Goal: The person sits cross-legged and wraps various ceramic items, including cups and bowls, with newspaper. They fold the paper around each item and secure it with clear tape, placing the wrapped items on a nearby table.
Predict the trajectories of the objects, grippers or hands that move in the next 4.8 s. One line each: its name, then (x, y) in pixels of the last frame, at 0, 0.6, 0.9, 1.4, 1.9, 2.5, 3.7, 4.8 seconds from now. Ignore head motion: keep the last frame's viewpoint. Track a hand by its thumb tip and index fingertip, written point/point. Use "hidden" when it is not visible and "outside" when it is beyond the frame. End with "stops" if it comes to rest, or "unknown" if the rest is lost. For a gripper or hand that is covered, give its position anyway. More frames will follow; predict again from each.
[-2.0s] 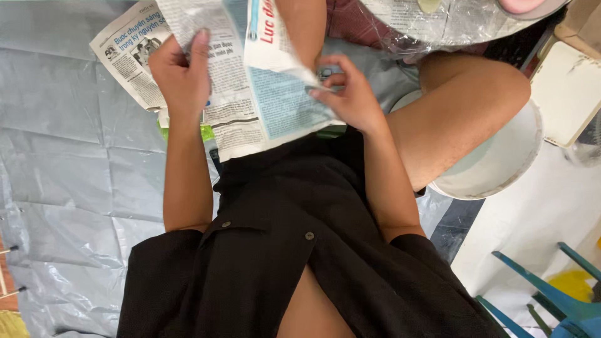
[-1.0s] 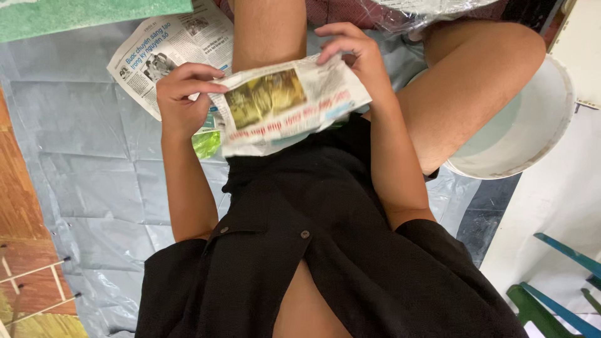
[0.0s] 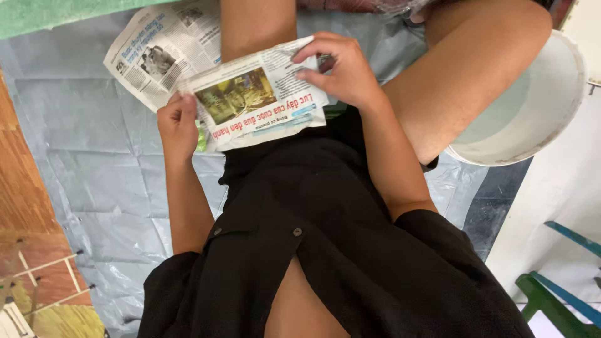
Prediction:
newspaper sheet with red headline: (255, 96) (235, 87) (236, 92) (234, 80) (227, 86) (230, 91) (256, 110) (235, 104)
left hand: (190, 95)/(195, 111) (172, 81)/(182, 81) (183, 83)/(185, 79) (176, 81)/(178, 77) (155, 71)/(167, 64) (146, 68)/(162, 66) (259, 87)/(255, 65) (214, 68)/(208, 44)
right hand: (298, 76)/(297, 62) (295, 53)/(307, 45) (298, 57)/(301, 46) (287, 55)/(309, 32) (276, 85)/(277, 80) (280, 103)/(280, 88) (278, 73)/(277, 58) (277, 108)/(275, 98)

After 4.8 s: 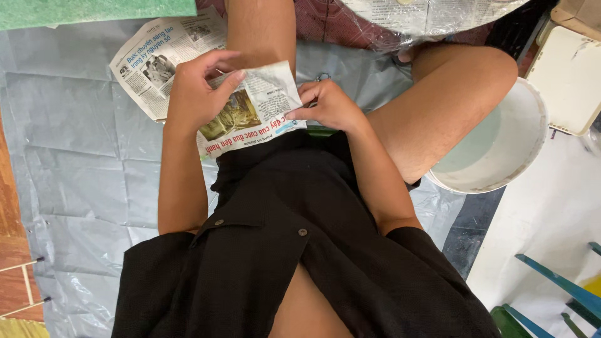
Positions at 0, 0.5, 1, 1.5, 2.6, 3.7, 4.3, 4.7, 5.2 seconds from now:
newspaper sheet with red headline: (254, 111) (254, 112) (264, 115) (264, 118) (283, 106) (280, 84) (282, 86) (280, 83) (283, 96)
left hand: (241, 75)/(238, 54) (254, 82)/(248, 75) (271, 89)/(263, 82) (259, 81)/(256, 73) (277, 94)/(270, 93) (260, 83)/(258, 75) (259, 87)/(258, 74) (267, 95)/(263, 68) (271, 101)/(267, 79)
right hand: (290, 119)/(289, 110) (292, 127)/(293, 66) (293, 101)/(301, 58) (298, 79)/(300, 73) (310, 65)/(322, 38) (310, 72)/(309, 66) (303, 85)/(304, 56) (298, 92)/(303, 50) (290, 95)/(320, 34)

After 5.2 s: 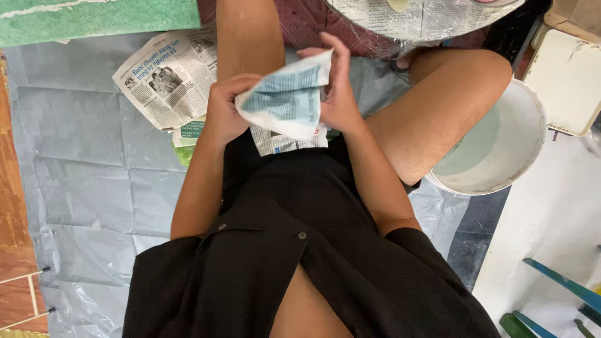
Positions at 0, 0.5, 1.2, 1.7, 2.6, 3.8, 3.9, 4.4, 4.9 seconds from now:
newspaper sheet with red headline: (286, 101) (279, 111) (280, 92) (276, 87) (289, 116) (303, 75) (304, 86) (303, 86) (296, 77)
left hand: (275, 106)/(271, 85) (269, 105)/(263, 94) (231, 80)/(232, 78) (250, 79)/(238, 60) (267, 96)/(263, 89) (287, 78)/(289, 69) (287, 81)/(288, 75) (274, 76)/(289, 65) (276, 60)/(279, 65)
right hand: (293, 101)/(322, 42) (300, 100)/(301, 86) (299, 85)/(322, 47) (298, 88)/(296, 82) (307, 86)/(303, 85) (314, 80)/(316, 67) (315, 84)/(318, 74) (312, 81)/(314, 67) (309, 77)/(311, 65)

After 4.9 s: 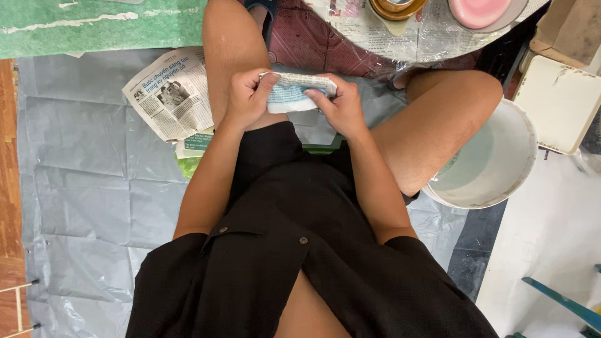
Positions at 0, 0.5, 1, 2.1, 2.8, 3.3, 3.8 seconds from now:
newspaper sheet with red headline: (296, 91) (299, 107) (308, 114) (307, 100) (286, 89) hidden hidden
left hand: (278, 76)/(280, 80) (296, 91)/(294, 84) (302, 110)/(301, 101) (286, 94)/(300, 86) (269, 72)/(268, 63) unknown
right hand: (308, 92)/(310, 80) (308, 88)/(309, 84) (315, 93)/(313, 83) (309, 93)/(306, 80) (306, 82)/(301, 71) (265, 118)/(259, 99) (298, 101)/(290, 89)

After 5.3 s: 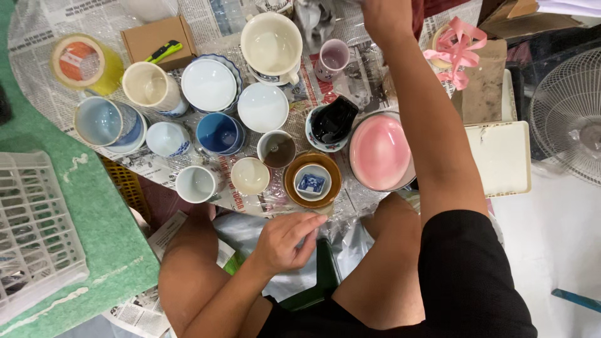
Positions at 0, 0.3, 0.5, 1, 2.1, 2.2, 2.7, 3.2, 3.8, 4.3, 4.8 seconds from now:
newspaper sheet with blue headline: hidden (377, 7) (308, 87) (268, 179) (282, 225) (287, 230) (303, 234) (309, 232) (268, 263) (302, 234) (290, 256)
white saucer with colorful pattern: hidden hidden hidden (248, 175) (385, 133) (383, 134) (382, 132) (378, 134) (391, 165) stops
left hand: (314, 228)/(321, 214) (303, 221)/(306, 202) (275, 231)/(260, 179) (231, 212)/(218, 186) (239, 205)/(235, 183) (247, 209)/(245, 188) (264, 210)/(262, 191) (271, 208)/(268, 188) (263, 232)/(262, 205) (268, 238)/(240, 198) (248, 226)/(239, 213)

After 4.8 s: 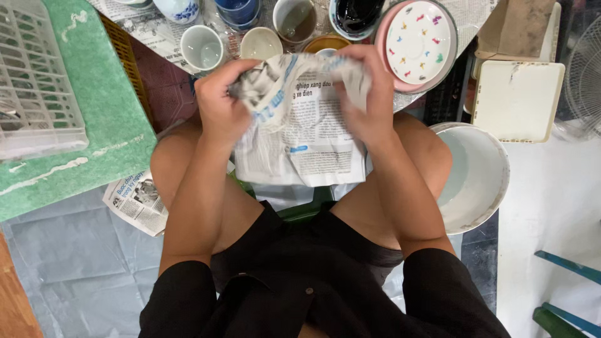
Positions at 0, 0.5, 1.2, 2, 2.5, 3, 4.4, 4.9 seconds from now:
newspaper sheet with blue headline: (300, 120) (303, 102) (317, 69) (308, 110) (312, 98) (309, 139) (306, 77) (311, 108)
left hand: (264, 81)/(257, 61) (245, 59)/(243, 64) (273, 72)/(270, 65) (251, 86)/(256, 80) (232, 102)/(258, 90) (297, 122)/(293, 110) (280, 85)/(281, 75) (272, 94)/(281, 91)
right hand: (343, 82)/(342, 62) (361, 54)/(356, 64) (378, 40)/(366, 45) (357, 62)/(361, 64) (346, 66)/(356, 36) (314, 112)/(313, 92) (329, 80)/(328, 68) (339, 80)/(328, 63)

